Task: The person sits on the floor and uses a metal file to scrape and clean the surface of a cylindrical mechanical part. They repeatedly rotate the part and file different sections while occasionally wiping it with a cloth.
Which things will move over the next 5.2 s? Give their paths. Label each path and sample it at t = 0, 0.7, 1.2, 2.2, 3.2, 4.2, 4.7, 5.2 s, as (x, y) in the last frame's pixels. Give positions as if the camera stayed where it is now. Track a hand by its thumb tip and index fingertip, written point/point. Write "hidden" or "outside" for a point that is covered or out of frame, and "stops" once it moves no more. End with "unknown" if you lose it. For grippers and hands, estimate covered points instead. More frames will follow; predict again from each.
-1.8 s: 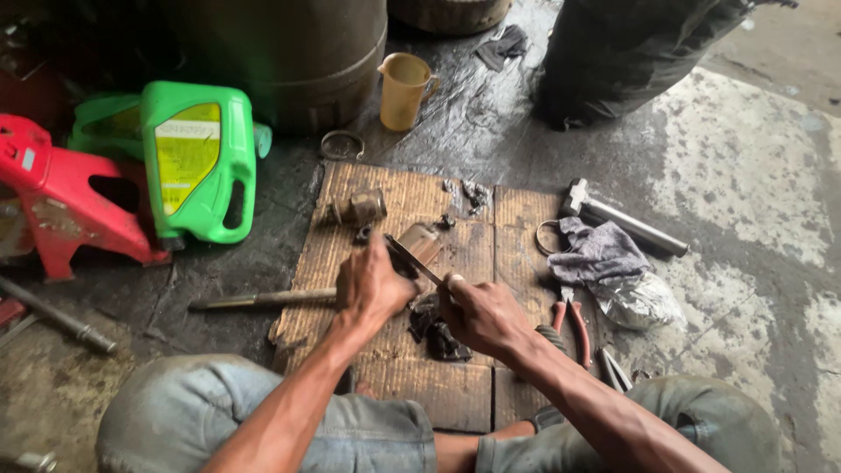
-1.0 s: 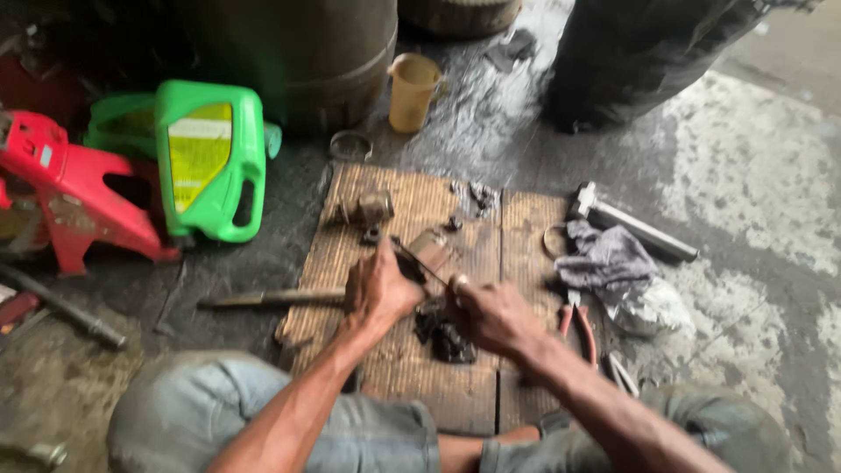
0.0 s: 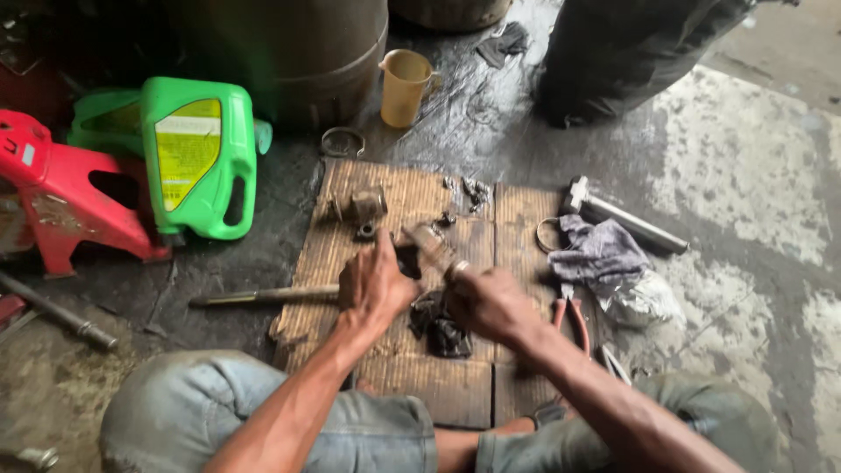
cylindrical metal joint housing with splined shaft: (419, 248) (419, 260) (401, 247) (442, 291) (423, 282) (429, 266) (461, 278) (485, 268)
flat metal file: (436, 250) (426, 273) (501, 270) (546, 304) stops
dark greasy rag: (440, 327) (440, 327) (440, 327) (481, 255) (434, 274) (465, 307) (436, 299) (451, 289)
left hand: (411, 278)/(387, 250) (401, 281)/(384, 246) (409, 281)/(366, 244) (438, 326)/(412, 288) (428, 316)/(407, 300) (443, 304)/(409, 272) (417, 262)/(448, 286) (420, 288)/(415, 292)
right hand: (455, 287)/(464, 293) (459, 289)/(469, 296) (492, 289)/(504, 291) (483, 251)/(487, 254) (454, 298)/(445, 285) (452, 272)/(445, 294) (471, 295)/(442, 282) (473, 274)/(465, 287)

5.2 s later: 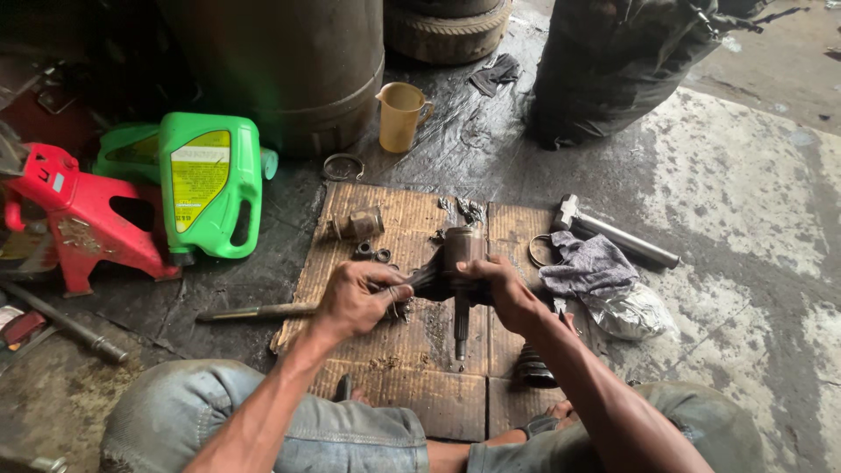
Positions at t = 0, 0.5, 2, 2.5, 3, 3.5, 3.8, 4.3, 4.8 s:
cylindrical metal joint housing with splined shaft: (464, 265) (409, 275) (430, 297) (412, 306) (420, 318) (404, 303) (438, 309) (412, 289) (395, 276)
dark greasy rag: (423, 280) (439, 280) (462, 237) (427, 264) (433, 266) (417, 273) (465, 229) (431, 252) (420, 276)
left hand: (404, 284)/(400, 289) (379, 239)/(428, 275) (401, 255)/(437, 303) (386, 245)/(427, 291) (390, 255)/(429, 306) (388, 237)/(402, 265) (416, 257)/(418, 294) (389, 237)/(419, 288) (361, 226)/(424, 271)
right hand: (451, 270)/(447, 285) (423, 298)/(440, 300) (449, 232)/(453, 237) (422, 273)/(423, 251) (425, 271)/(425, 258) (425, 275)/(424, 264) (455, 242)/(462, 236) (427, 267)/(432, 250) (428, 258)/(420, 254)

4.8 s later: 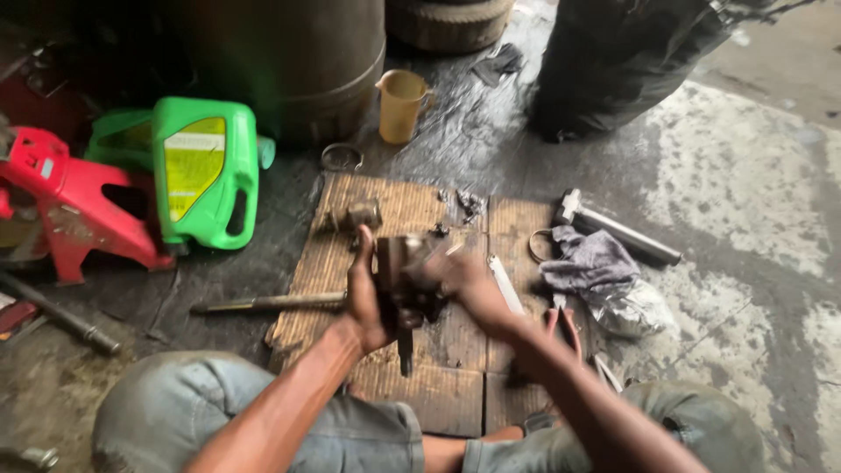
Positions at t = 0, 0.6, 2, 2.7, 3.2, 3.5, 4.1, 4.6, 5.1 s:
cylindrical metal joint housing with splined shaft: (398, 272) (425, 257) (416, 277) (414, 299) (401, 285) (429, 300) (399, 293) (381, 268) (404, 290)
dark greasy rag: (423, 272) (449, 259) (453, 285) (423, 278) (430, 265) (438, 248) (404, 269) (472, 268) (421, 292)
left hand: (363, 221)/(427, 267) (355, 228)/(430, 245) (395, 249)/(433, 266) (397, 246)/(437, 277) (359, 233)/(421, 276) (403, 254)/(432, 274) (354, 239)/(411, 277) (330, 218)/(398, 257) (385, 241)/(419, 272)
right hand: (431, 254)/(422, 249) (434, 257)/(433, 254) (444, 261)/(435, 254) (422, 270)/(422, 257) (440, 270)/(437, 257) (436, 239)/(438, 234) (425, 292)/(403, 276) (445, 259)/(439, 256) (432, 300)/(436, 282)

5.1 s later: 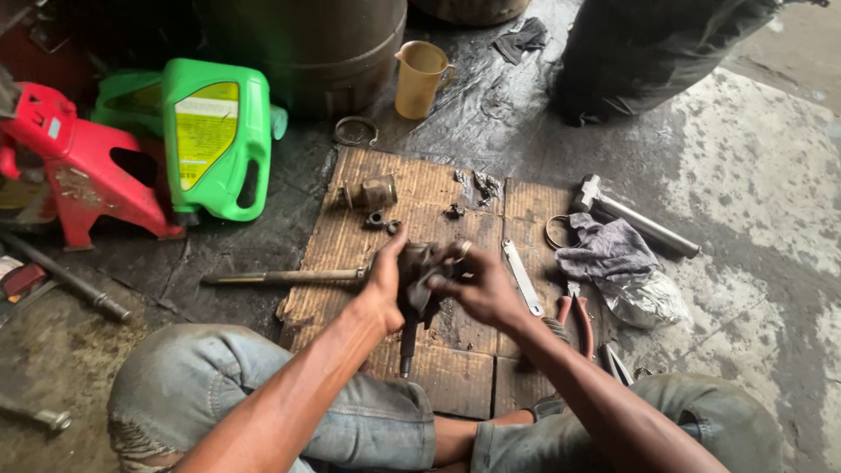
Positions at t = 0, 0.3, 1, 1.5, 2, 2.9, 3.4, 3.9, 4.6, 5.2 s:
cylindrical metal joint housing with splined shaft: (415, 276) (423, 279) (415, 273) (407, 268) (403, 260) (381, 256) (383, 260) (378, 256) (374, 256) (384, 254)
flat metal file: (522, 277) (522, 277) (522, 277) (522, 277) (522, 277) (522, 277) (514, 276) (448, 289) (499, 294) (470, 312)
dark greasy rag: (431, 279) (428, 257) (420, 245) (417, 245) (410, 238) (454, 306) stops
left hand: (399, 226)/(431, 258) (410, 231)/(448, 269) (395, 228)/(423, 265) (388, 211)/(423, 246) (381, 209)/(415, 239) (360, 213)/(398, 246) (363, 217)/(398, 250) (359, 214)/(395, 248) (353, 217)/(389, 251) (364, 217)/(394, 249)
right hand: (444, 287)/(448, 269) (441, 239)/(446, 229) (430, 252)/(434, 241) (426, 274)/(414, 244) (428, 271)/(419, 257) (523, 288)/(540, 291) (513, 281)/(520, 279) (485, 314)/(486, 309) (495, 297)/(494, 287) (465, 320)/(471, 333)

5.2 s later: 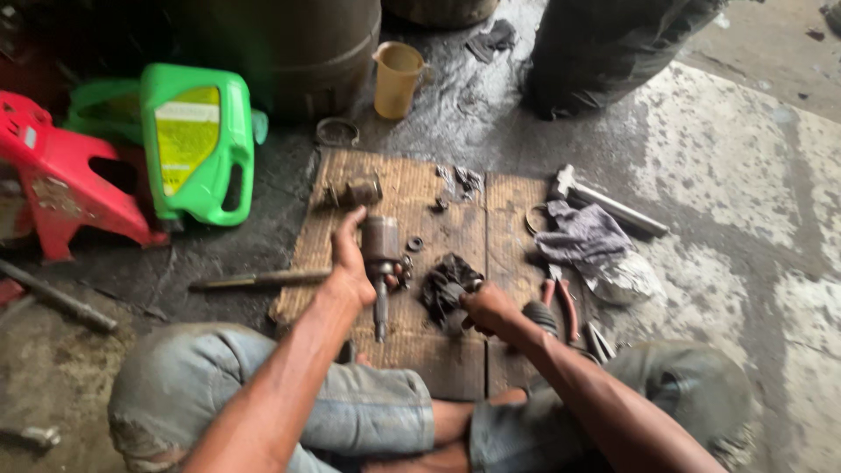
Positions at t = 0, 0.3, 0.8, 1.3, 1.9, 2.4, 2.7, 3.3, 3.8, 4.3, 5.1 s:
cylindrical metal joint housing with splined shaft: (381, 244) (377, 251) (408, 245) (419, 251) (418, 250) (420, 244) (421, 250) (416, 269) (414, 273) (417, 265) (415, 255)
flat metal file: (470, 286) (482, 291) (505, 182) (488, 160) (475, 168) (478, 159) (477, 164) (453, 205) (451, 210) (457, 199) (453, 191)
left hand: (360, 209)/(389, 239) (357, 210)/(389, 240) (394, 203)/(424, 231) (417, 208)/(427, 234) (416, 213)/(427, 235) (417, 207)/(425, 242) (420, 211)/(439, 240) (423, 215)/(444, 244) (423, 222)/(441, 249) (422, 223)/(437, 250) (419, 213)/(433, 247)
right hand: (460, 305)/(465, 318) (480, 286)/(489, 271) (494, 199)/(489, 212) (452, 214)/(446, 211) (441, 241)/(435, 237) (452, 231)/(442, 227) (442, 236)/(439, 227) (438, 247)/(431, 240) (443, 255)/(442, 255) (444, 251)/(438, 252) (431, 254)/(428, 253)

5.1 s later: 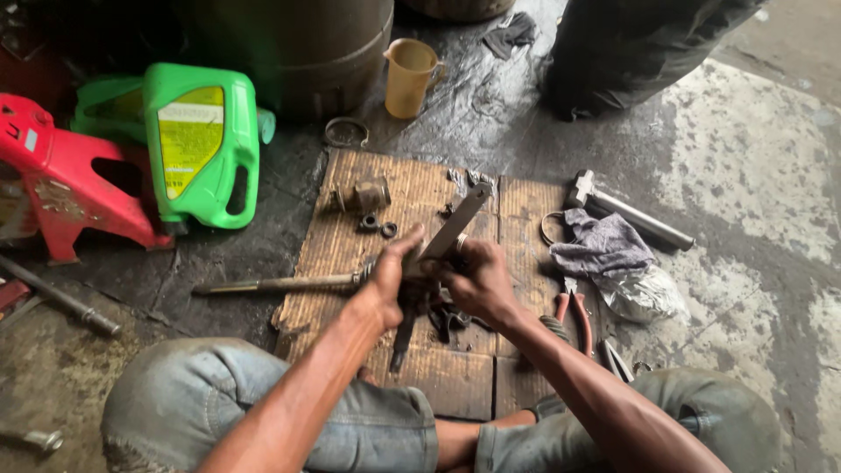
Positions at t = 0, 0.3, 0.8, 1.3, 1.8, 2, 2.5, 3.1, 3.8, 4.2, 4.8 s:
flat metal file: (455, 226) (454, 235) (443, 252) (486, 198) (456, 254) (480, 222) (485, 212) (492, 212) (479, 217) (466, 232) (455, 251)
left hand: (423, 228)/(436, 265) (425, 230)/(439, 262) (422, 235)/(437, 267) (409, 230)/(422, 265) (416, 226)/(428, 267) (412, 231)/(427, 268) (413, 234)/(425, 266) (412, 235)/(426, 255) (415, 232)/(424, 270) (420, 237)/(397, 280) (423, 236)/(409, 272)
right hand: (435, 272)/(432, 270) (442, 261)/(433, 255) (450, 267)/(439, 268) (455, 242)/(441, 238) (453, 266)/(441, 259) (452, 242)/(449, 240) (453, 259)/(440, 254) (461, 249)/(444, 250) (450, 248)/(449, 249) (438, 260)/(436, 268) (444, 269)/(437, 270)

